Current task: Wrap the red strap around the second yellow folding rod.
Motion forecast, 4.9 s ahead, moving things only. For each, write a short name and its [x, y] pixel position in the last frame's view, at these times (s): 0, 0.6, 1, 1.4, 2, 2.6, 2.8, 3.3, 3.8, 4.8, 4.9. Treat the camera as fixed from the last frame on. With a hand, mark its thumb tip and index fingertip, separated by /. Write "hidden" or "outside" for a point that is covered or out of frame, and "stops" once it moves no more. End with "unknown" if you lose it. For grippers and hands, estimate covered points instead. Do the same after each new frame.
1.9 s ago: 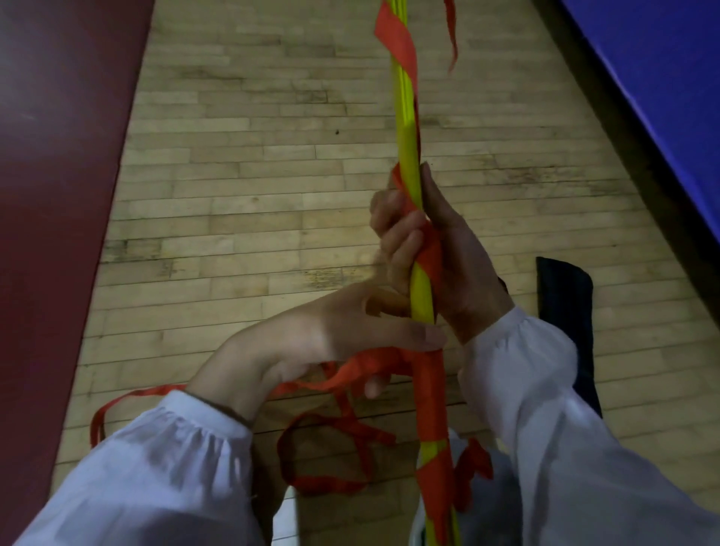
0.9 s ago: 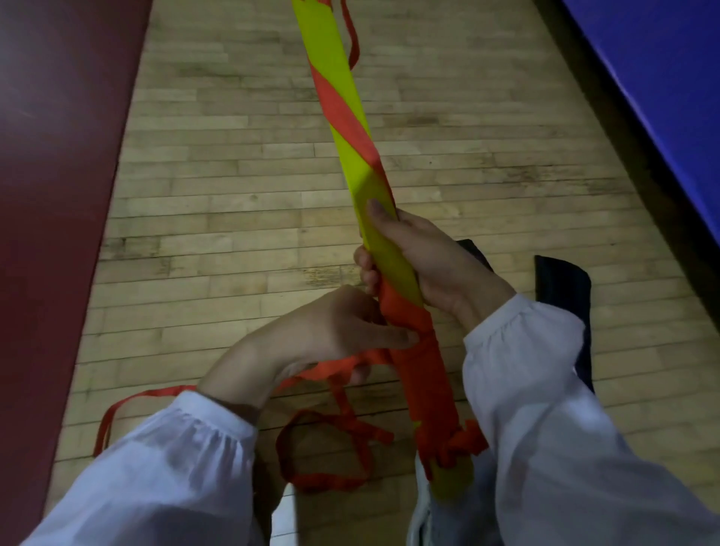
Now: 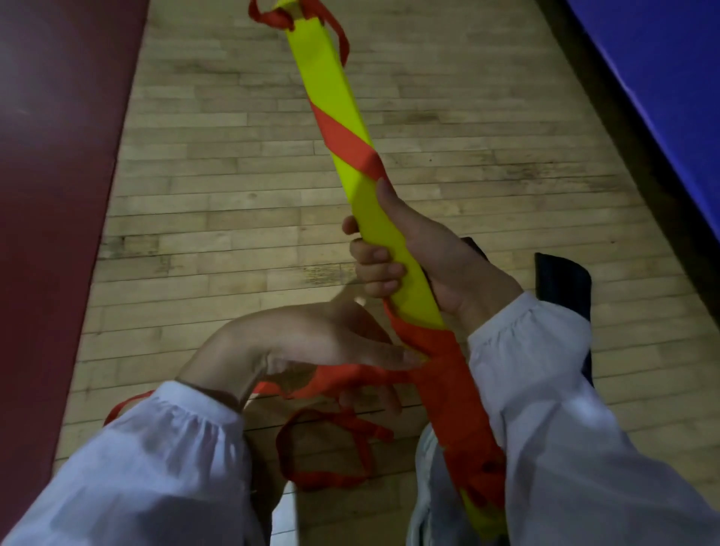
yellow folding rod bundle: [389, 248] [383, 243] [391, 242] [391, 250] [379, 244] [278, 209] [281, 205] [269, 204] [235, 204] [234, 213] [235, 213]
red strap: [371, 375] [370, 361] [378, 352] [369, 369] [370, 357] [305, 307] [299, 312] [302, 302] [293, 294] stops
right hand: [373, 175]/[347, 231] [362, 188]/[356, 232] [399, 159]/[352, 217] [376, 181]/[357, 211] [363, 193]/[354, 220] [334, 303]/[322, 321] [329, 304]/[327, 333] [328, 311]/[365, 318] [318, 264]/[337, 309] [322, 259]/[350, 270] [321, 263]/[346, 272]

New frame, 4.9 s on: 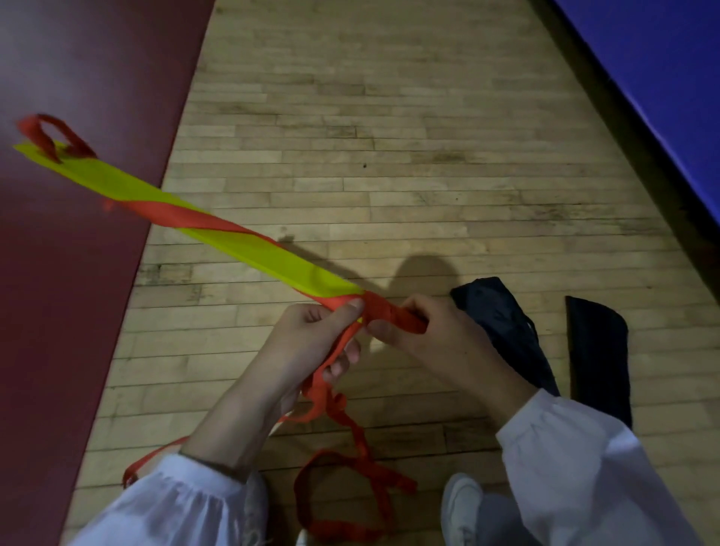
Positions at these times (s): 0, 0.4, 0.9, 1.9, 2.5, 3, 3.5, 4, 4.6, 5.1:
yellow folding rod bundle: [287, 268] [312, 254] [294, 253] [260, 258] [264, 267] [301, 264] [287, 256] [263, 273] [266, 262] [261, 274]
red strap: [338, 347] [345, 354] [332, 345] [324, 356] [329, 349] [332, 356] stops
left hand: [362, 297]/[360, 355] [370, 312]/[371, 371] [345, 278]/[364, 331] [361, 290]/[367, 332] [355, 288]/[367, 331] [367, 312]/[373, 360] [349, 319]/[372, 349] [356, 275]/[372, 320] [362, 293]/[376, 328] [349, 277]/[370, 336]
right hand: [370, 323]/[388, 325] [379, 369]/[377, 357] [371, 363]/[373, 348] [379, 306]/[365, 350] [375, 314]/[372, 311] [388, 352]/[380, 357] [380, 348]/[376, 344] [370, 339]/[384, 343] [380, 310]/[375, 351] [378, 316]/[372, 326]

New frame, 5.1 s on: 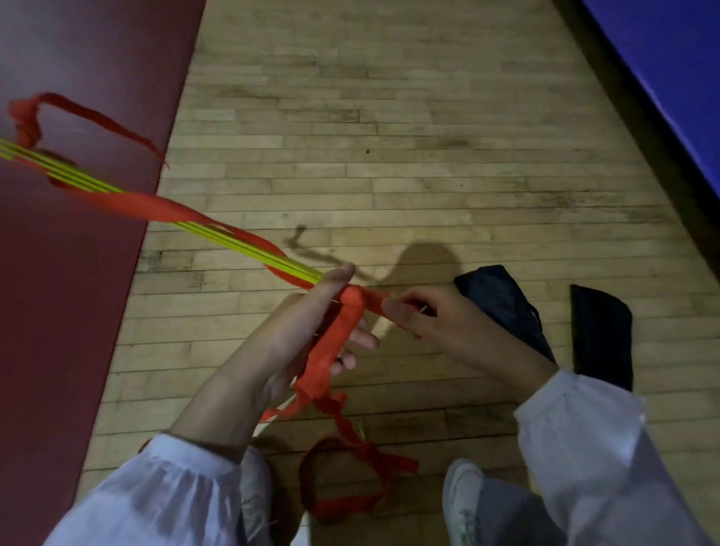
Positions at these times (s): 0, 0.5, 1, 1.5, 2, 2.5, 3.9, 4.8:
yellow folding rod bundle: [264, 257] [270, 249] [279, 239] [290, 236] [279, 249] [293, 250] [310, 255] [302, 270]
left hand: [355, 260]/[375, 321] [358, 290]/[372, 320] [366, 284]/[378, 324] [358, 265]/[375, 317] [355, 272]/[364, 319] [370, 269]/[380, 321] [373, 298]/[381, 338] [363, 282]/[369, 330]
right hand: [385, 299]/[377, 311] [384, 306]/[379, 306] [383, 313]/[379, 306] [377, 308]/[404, 304] [364, 313]/[373, 318] [381, 293]/[373, 338] [387, 310]/[392, 328] [363, 317]/[374, 330]

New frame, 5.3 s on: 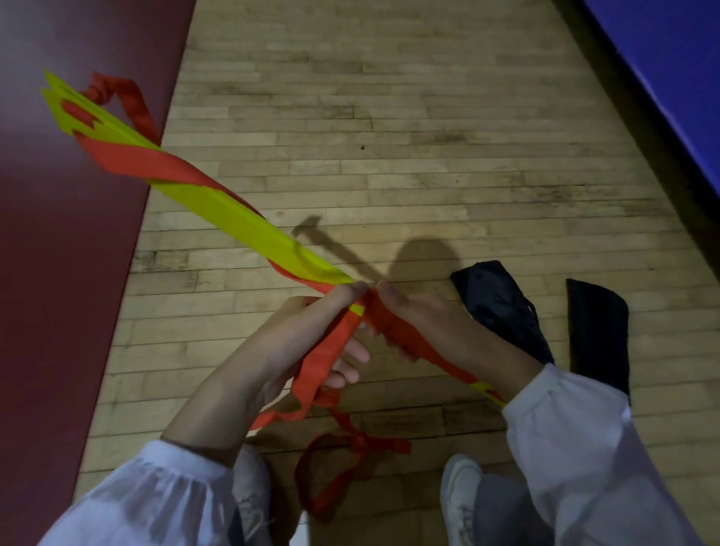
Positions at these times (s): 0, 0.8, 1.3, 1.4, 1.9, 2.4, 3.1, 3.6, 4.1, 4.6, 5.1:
yellow folding rod bundle: [298, 259] [298, 270] [323, 270] [324, 267] [328, 246] [317, 228] [362, 288] hidden hidden [351, 287] [315, 288]
red strap: [328, 349] [329, 341] [336, 348] [337, 350] [336, 331] [347, 308] [367, 358] [514, 412] hidden [317, 377] [303, 361]
left hand: [371, 278]/[378, 331] [355, 290]/[369, 325] [366, 299]/[378, 348] [367, 300]/[376, 350] [352, 291]/[367, 325] [333, 302]/[337, 311] [360, 378]/[377, 360] [310, 323]/[378, 389] unknown
right hand: [381, 279]/[369, 338] [364, 303]/[375, 305] [374, 295]/[370, 301] [375, 296]/[374, 299] [388, 281]/[389, 272] [395, 288]/[377, 277] [406, 330]/[424, 326] unknown

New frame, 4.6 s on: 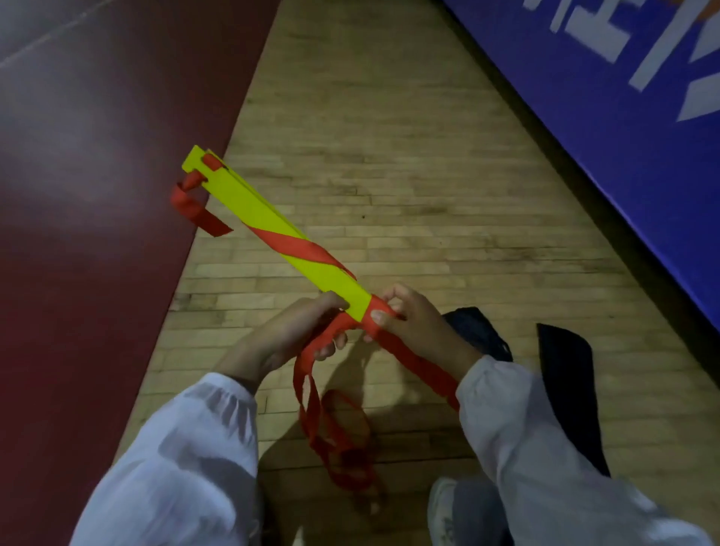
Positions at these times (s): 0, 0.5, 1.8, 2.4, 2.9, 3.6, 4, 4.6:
yellow folding rod bundle: [343, 287] [323, 297] [323, 291] [329, 287] [327, 287] [322, 291] [330, 288] [331, 295]
left hand: [347, 301]/[357, 325] [344, 291]/[346, 320] [340, 293]/[346, 319] [346, 300]/[350, 326] [344, 285]/[351, 324] [345, 289]/[348, 323] [349, 285]/[352, 325] [342, 303]/[350, 321]
right hand: [371, 312]/[377, 309] [343, 319]/[352, 309] [342, 305]/[355, 305] [351, 310]/[354, 304] [349, 311]/[357, 297] [354, 294]/[350, 319] [354, 295]/[352, 324] [348, 305]/[355, 307]

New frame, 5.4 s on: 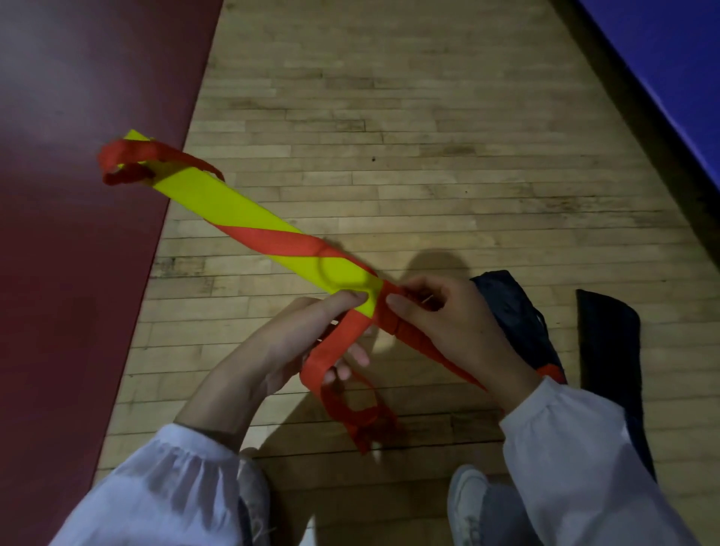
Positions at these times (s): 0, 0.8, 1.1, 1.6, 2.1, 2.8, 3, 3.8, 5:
yellow folding rod bundle: [354, 284] [350, 294] [352, 289] [361, 284] [350, 289] [361, 286] [362, 284] [356, 297] [358, 303]
left hand: [371, 294]/[376, 332] [361, 278]/[360, 330] [374, 290]/[371, 331] [377, 313]/[377, 330] [366, 288]/[376, 324] [379, 302]/[391, 325] [379, 294]/[387, 339] [370, 274]/[377, 334] [370, 283]/[373, 339]
right hand: [386, 294]/[386, 290] [369, 315]/[382, 301] [386, 294]/[376, 331] [387, 288]/[382, 302] [363, 315]/[378, 294] [381, 302]/[379, 305] [383, 300]/[382, 297] [367, 320]/[381, 309] [374, 302]/[363, 320]

